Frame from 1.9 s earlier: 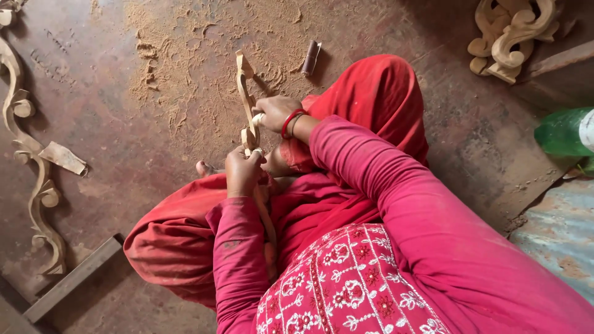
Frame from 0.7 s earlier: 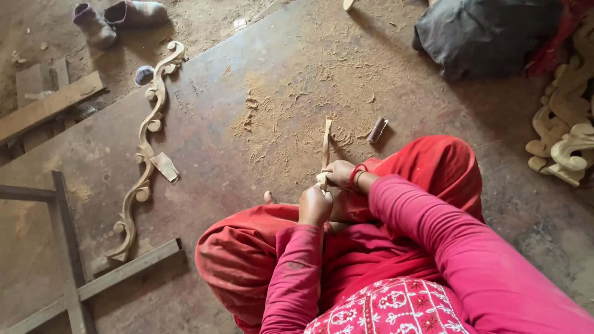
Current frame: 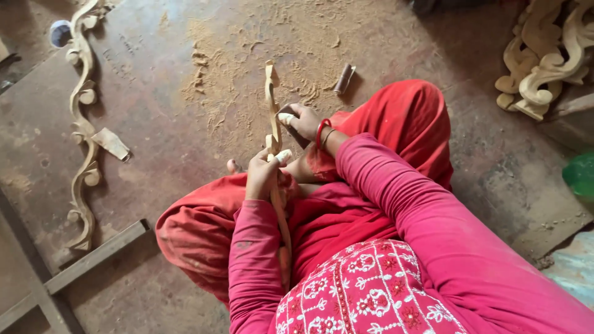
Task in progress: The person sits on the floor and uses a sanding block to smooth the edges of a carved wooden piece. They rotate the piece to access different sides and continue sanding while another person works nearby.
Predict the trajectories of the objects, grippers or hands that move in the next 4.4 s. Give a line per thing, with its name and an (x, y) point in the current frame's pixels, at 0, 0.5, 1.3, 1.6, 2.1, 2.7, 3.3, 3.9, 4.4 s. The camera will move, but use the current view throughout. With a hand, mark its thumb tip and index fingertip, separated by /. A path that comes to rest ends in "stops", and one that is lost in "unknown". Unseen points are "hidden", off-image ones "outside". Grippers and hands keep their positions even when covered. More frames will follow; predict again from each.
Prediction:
long carved wooden strip: (274, 167) (275, 161) (266, 185) (260, 198) (260, 208) (263, 222) (263, 211) (251, 159) (265, 141)
dark folded sandpaper: (295, 128) (292, 139) (287, 157) (284, 162) (281, 165) (280, 171) (293, 160) (276, 137) (294, 141)
left hand: (285, 152)/(285, 153) (288, 151)/(286, 151) (265, 165)/(271, 176) (256, 177)/(267, 192) (254, 188)/(265, 200) (256, 196)/(267, 205) (263, 181)/(275, 186) (266, 148)/(265, 159) (277, 145)/(277, 144)
right hand: (282, 116)/(281, 114) (273, 127)/(274, 123) (269, 140)/(268, 144) (263, 140)/(262, 143) (261, 141)/(260, 146) (258, 146)/(257, 151) (272, 136)/(274, 145) (260, 121)/(264, 121) (274, 125)/(272, 128)

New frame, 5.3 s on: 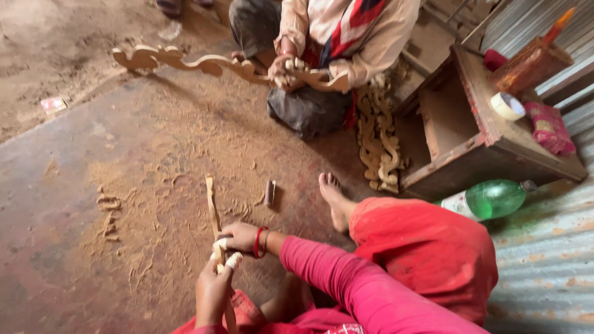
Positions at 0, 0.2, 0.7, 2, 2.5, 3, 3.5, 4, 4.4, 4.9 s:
long carved wooden strip: (221, 265) (221, 264) (218, 259) (224, 257) (223, 264) (234, 254) (230, 254) (232, 256) (230, 256) (228, 249)
dark folded sandpaper: (236, 250) (234, 251) (231, 247) (231, 247) (232, 242) (233, 237) (233, 233) (242, 253) (238, 249) hidden
left hand: (236, 259)/(231, 262) (234, 258)/(230, 263) (222, 253)/(226, 248) (232, 258)/(224, 258) (230, 264)/(226, 257) (238, 258)/(232, 253) (237, 258)/(232, 250) (240, 258)/(229, 246) (239, 259)/(231, 250) (236, 256)/(228, 251)
right hand: (221, 246)/(220, 245) (217, 243)/(218, 244) (219, 244)/(218, 249) (224, 244)/(226, 246) (227, 249)/(229, 252) (230, 246)/(236, 246) (233, 227)/(237, 228) (227, 235)/(231, 238) (222, 234)/(221, 231) (222, 227)/(230, 227)

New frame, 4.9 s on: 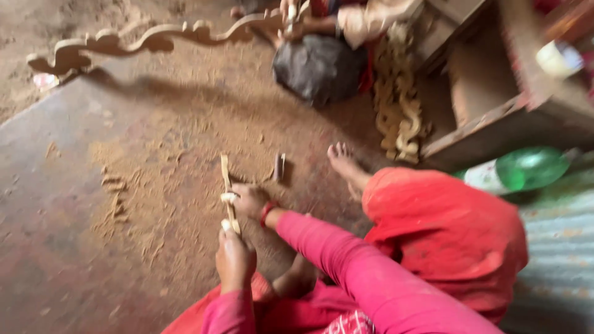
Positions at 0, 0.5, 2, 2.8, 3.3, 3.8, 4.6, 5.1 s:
right hand: (228, 207)/(237, 206) (231, 209)/(231, 203) (231, 173)/(234, 170) (228, 190)/(236, 191) (229, 185)/(234, 183) (228, 183)/(236, 186) (227, 183)/(236, 184) (222, 166)/(229, 167)

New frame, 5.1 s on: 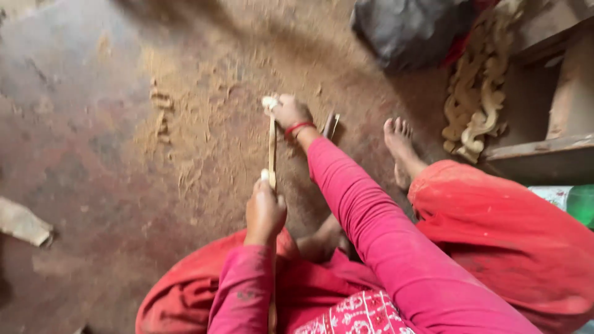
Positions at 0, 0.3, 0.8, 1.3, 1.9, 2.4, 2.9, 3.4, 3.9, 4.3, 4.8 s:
long carved wooden strip: (272, 186) (274, 185) (271, 187) (271, 194) (275, 193) (276, 191) (280, 186) (282, 184) (279, 187) (306, 171) (270, 188)
dark folded sandpaper: hidden hidden hidden hidden (276, 171) (277, 155) (279, 140) hidden hidden hidden hidden
left hand: (277, 191)/(269, 176) (279, 191)/(271, 178) (277, 186)/(273, 184) (281, 188)/(278, 185) (284, 190)/(273, 192) (283, 188)/(272, 187) (287, 185)/(275, 186) (288, 189)/(280, 176) (283, 192)/(279, 181) (306, 178)/(304, 174) (279, 192)/(269, 176)
right hand: (271, 106)/(277, 109) (272, 135)/(278, 135) (267, 164)/(277, 167) (277, 154)/(286, 154) (270, 164)/(271, 168) (271, 167)/(276, 166) (275, 140)/(280, 143) (273, 111)/(275, 116) (282, 110)/(283, 115) (280, 173)/(282, 175) (271, 163)/(271, 165)

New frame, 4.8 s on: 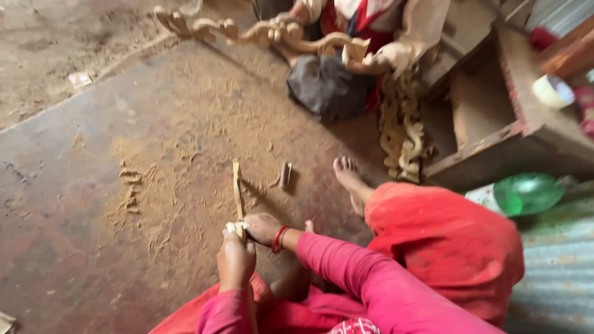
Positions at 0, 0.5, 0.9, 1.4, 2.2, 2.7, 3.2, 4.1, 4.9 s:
long carved wooden strip: (241, 238) (244, 235) (246, 232) (222, 267) (224, 243) (231, 244) (232, 230) (231, 233) (235, 248)
dark folded sandpaper: hidden hidden hidden (259, 221) (217, 218) (219, 220) hidden hidden hidden
left hand: (249, 240)/(239, 226) (249, 242)/(240, 230) (251, 239)/(238, 225) (231, 239)/(226, 236) (233, 239)/(228, 245) (243, 246)/(243, 249) (239, 230)/(238, 217) (239, 239)/(239, 234) (240, 243)/(239, 240)
right hand: (240, 215)/(241, 218) (244, 218)/(247, 221) (241, 216)/(247, 219) (250, 233)/(243, 230) (212, 229)/(216, 213) (215, 228)/(216, 213) (211, 204)/(219, 195) (205, 213)/(213, 209) (210, 214)/(215, 213)

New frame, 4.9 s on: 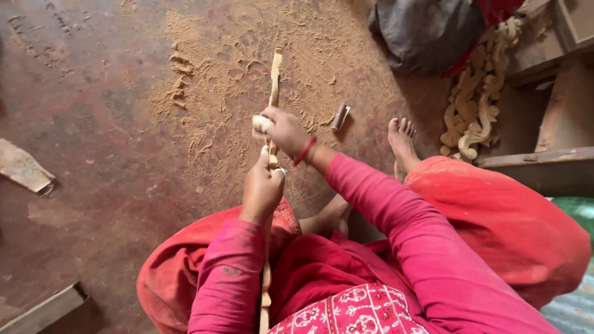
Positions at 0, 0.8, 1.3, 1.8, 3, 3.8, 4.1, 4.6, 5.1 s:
long carved wooden strip: (272, 169) (276, 161) (270, 166) (278, 162) (277, 164) (274, 158) (277, 159) (272, 146) (268, 156)
dark folded sandpaper: hidden hidden hidden hidden hidden (285, 128) (285, 118) (281, 93) hidden
left hand: (279, 165)/(278, 162) (280, 167)/(279, 162) (281, 167)/(278, 164) (284, 165)/(278, 154) (284, 168)/(280, 156) (284, 159)/(282, 147) (284, 161)/(281, 148) (281, 160)/(278, 147) (278, 159)/(275, 151)
right hand: (256, 125)/(260, 127) (254, 125)/(259, 129) (255, 128)/(261, 131) (256, 131)/(261, 129) (263, 115)/(265, 121) (275, 115)/(281, 116) (269, 113)/(278, 115) (262, 105)/(275, 96) (273, 124)/(264, 118)

